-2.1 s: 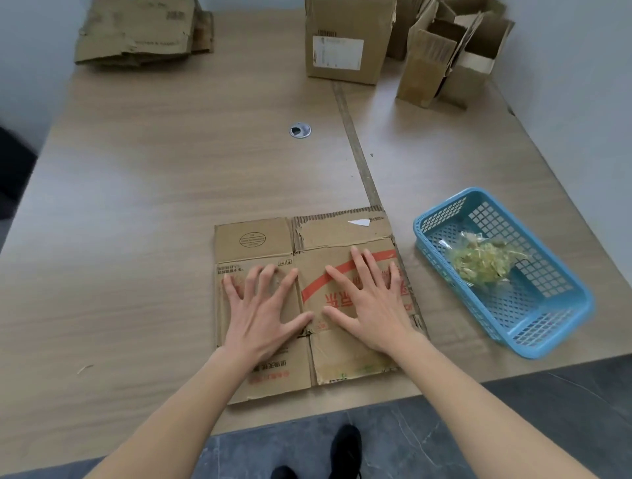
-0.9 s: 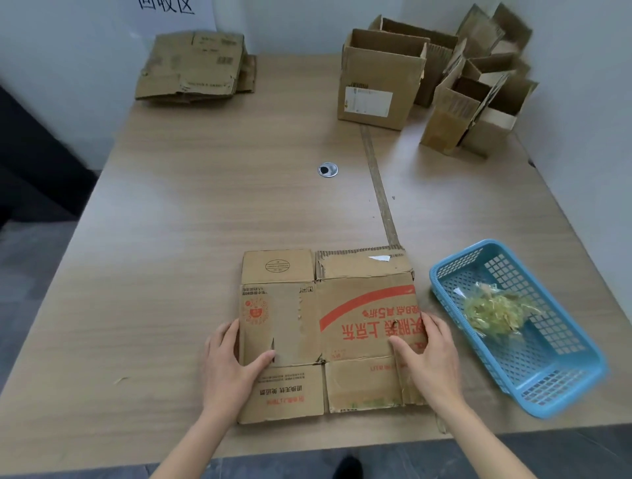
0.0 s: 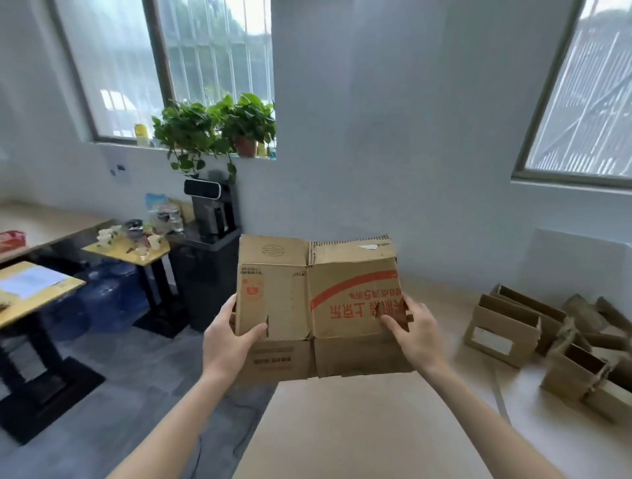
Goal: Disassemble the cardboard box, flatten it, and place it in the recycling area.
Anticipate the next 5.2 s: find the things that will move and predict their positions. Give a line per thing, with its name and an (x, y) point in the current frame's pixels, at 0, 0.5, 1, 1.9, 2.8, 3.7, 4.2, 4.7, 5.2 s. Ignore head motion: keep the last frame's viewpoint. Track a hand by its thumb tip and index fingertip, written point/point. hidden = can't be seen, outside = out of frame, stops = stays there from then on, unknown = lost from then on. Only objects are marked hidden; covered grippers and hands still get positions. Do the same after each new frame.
flattened cardboard box with red print: (321, 310) (162, 264) (145, 238) (276, 226) (359, 272) (360, 281) stops
left hand: (266, 326)/(244, 292) (86, 283)/(55, 250) (79, 243)/(56, 217) (239, 218)/(236, 201) (335, 255)/(336, 246) (341, 265)/(340, 260) (340, 246)/(346, 234) (351, 237)/(366, 217) (399, 312)/(426, 274)
right hand: (383, 317)/(396, 295) (213, 265)/(236, 245) (188, 239)/(209, 225) (295, 231)/(309, 226) (380, 273)/(388, 270) (383, 278)/(392, 279) (361, 258)/(376, 252) (373, 254)/(399, 245) (444, 379)/(503, 366)

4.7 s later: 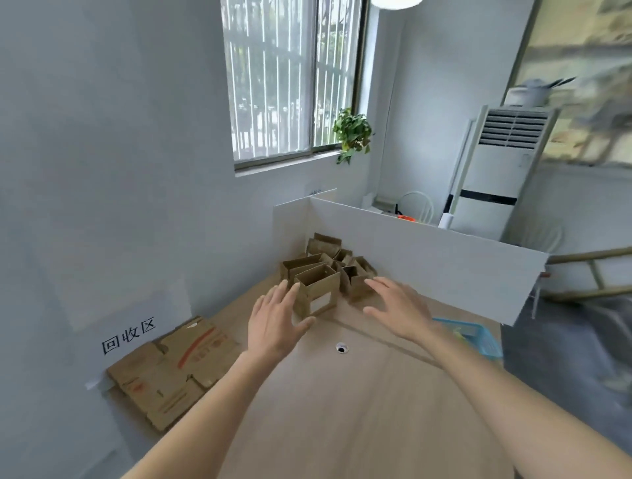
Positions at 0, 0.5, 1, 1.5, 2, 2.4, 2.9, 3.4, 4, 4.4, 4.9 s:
cardboard box with white shipping label: (317, 290) (317, 290) (317, 290) (317, 290) (317, 290) (317, 290) (315, 291) (325, 297) (346, 296) (384, 300) (419, 366)
strip of clear packing tape: hidden hidden hidden hidden hidden hidden hidden hidden hidden (440, 277) (453, 331)
left hand: (315, 313)/(296, 276) (495, 320)/(468, 279) (574, 310)/(541, 274) (450, 276)/(425, 256) (372, 288)/(349, 276) (344, 304)/(324, 297) (322, 303)/(302, 301) (345, 311)/(320, 303) (365, 305)/(341, 306) (408, 311)/(375, 296) (440, 380)/(402, 371)
right hand: (365, 306)/(367, 278) (565, 324)/(557, 290) (629, 313)/(618, 278) (494, 266)/(483, 245) (403, 274)/(393, 258) (367, 294)/(358, 280) (338, 301)/(337, 286) (340, 297)/(337, 290) (377, 307)/(364, 284) (408, 292)/(397, 270) (432, 346)/(419, 336)

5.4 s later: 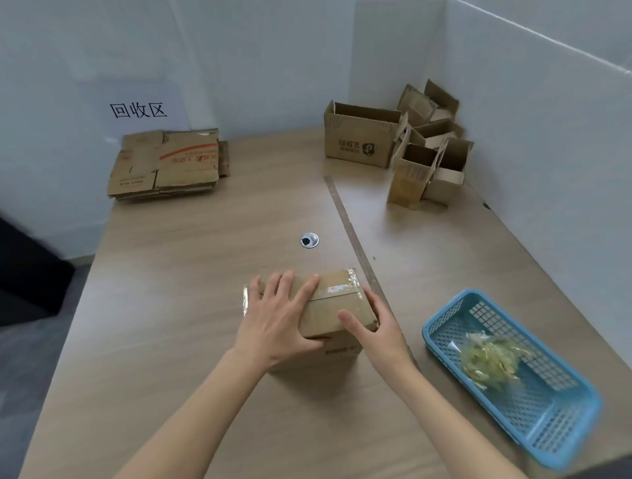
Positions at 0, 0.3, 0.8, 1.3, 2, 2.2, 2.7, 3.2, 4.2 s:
cardboard box with white shipping label: (311, 318) (315, 317) (318, 319) (320, 320) (326, 339) (327, 340) (333, 337) (337, 326) (337, 331)
left hand: (329, 341)/(316, 272) (336, 338)/(319, 269) (337, 338)/(320, 268) (336, 338)/(320, 269) (333, 370)/(331, 294) (334, 372)/(334, 295) (336, 368)/(337, 292) (341, 353)/(338, 282) (346, 358)/(339, 284)
right hand: (340, 314)/(358, 285) (363, 333)/(372, 314) (373, 321)/(380, 317) (378, 326)/(378, 327) (373, 323)/(375, 311) (376, 311)/(381, 310) (440, 300)/(444, 298) (480, 358)/(483, 354) (496, 341)/(500, 352)

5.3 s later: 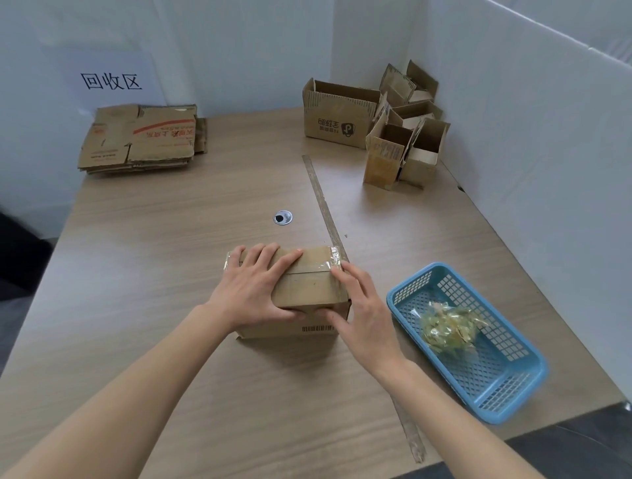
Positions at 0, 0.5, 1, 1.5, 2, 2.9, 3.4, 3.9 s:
cardboard box with white shipping label: (291, 292) (289, 315) (308, 338) (313, 350) (312, 357) (319, 360) (318, 356) (315, 357)
strip of clear packing tape: (308, 273) (308, 274) (326, 289) (333, 323) (335, 334) stops
left hand: (301, 315)/(298, 248) (306, 317)/(301, 257) (325, 329)/(312, 276) (340, 367)/(318, 297) (335, 379)/(321, 305) (333, 386)/(327, 311) stops
right hand: (319, 313)/(332, 267) (334, 319)/(339, 286) (351, 328)/(358, 301) (365, 347)/(369, 317) (373, 333)/(361, 308) (374, 331)/(374, 331) (364, 323)/(358, 316) (361, 336)/(363, 334)

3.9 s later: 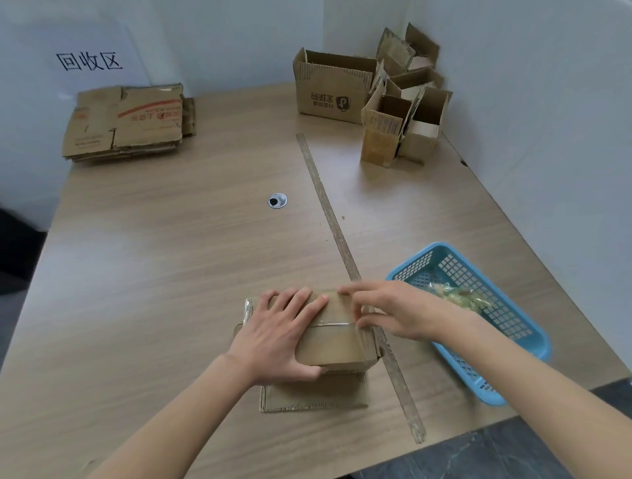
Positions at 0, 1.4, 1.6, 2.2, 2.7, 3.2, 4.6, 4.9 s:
cardboard box with white shipping label: (311, 344) (316, 298) (315, 299) (336, 305) (329, 325) (329, 323) (296, 317) (297, 318)
strip of clear packing tape: (331, 324) (330, 283) (328, 285) (357, 262) (342, 298) (350, 279) (372, 288) (375, 288)
left hand: (326, 371)/(321, 297) (280, 307)/(289, 280) (327, 329)/(290, 275) (331, 342)/(310, 268) (312, 352)/(319, 275) (334, 350)/(316, 273) (343, 328)/(322, 266) (343, 329)/(323, 267)
right hand: (357, 321)/(359, 319) (351, 304)/(351, 307) (347, 309)/(350, 315) (373, 229)/(373, 229) (348, 310)/(333, 296) (375, 277)/(366, 280) (344, 308)/(356, 306) (361, 304)/(361, 309)

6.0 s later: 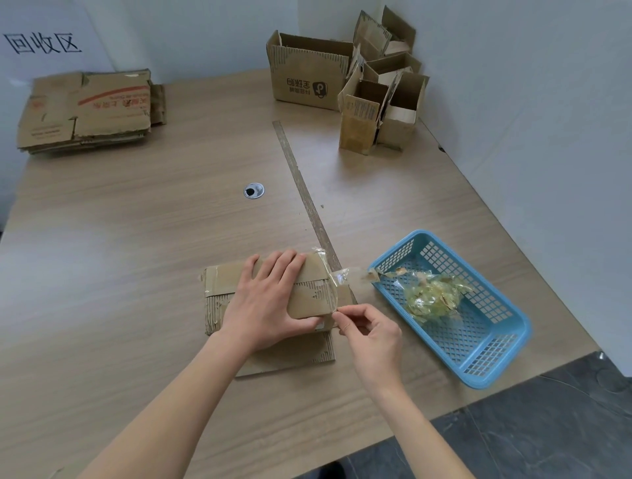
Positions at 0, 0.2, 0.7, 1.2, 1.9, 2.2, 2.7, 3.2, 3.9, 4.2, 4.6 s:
strip of clear packing tape: (354, 276) (354, 276) (354, 276) (344, 271) (352, 273) (352, 273) (327, 269) (342, 278) (335, 275) (346, 265) (343, 284)
right hand: (335, 316)/(338, 313) (332, 327)/(338, 312) (340, 317)/(344, 323) (352, 268)/(352, 269) (334, 312)/(341, 280) (353, 321)/(348, 296) (335, 274)/(335, 267) (333, 278)/(351, 271) (336, 286)/(334, 274) (354, 236)/(352, 234) (337, 261)/(324, 253)

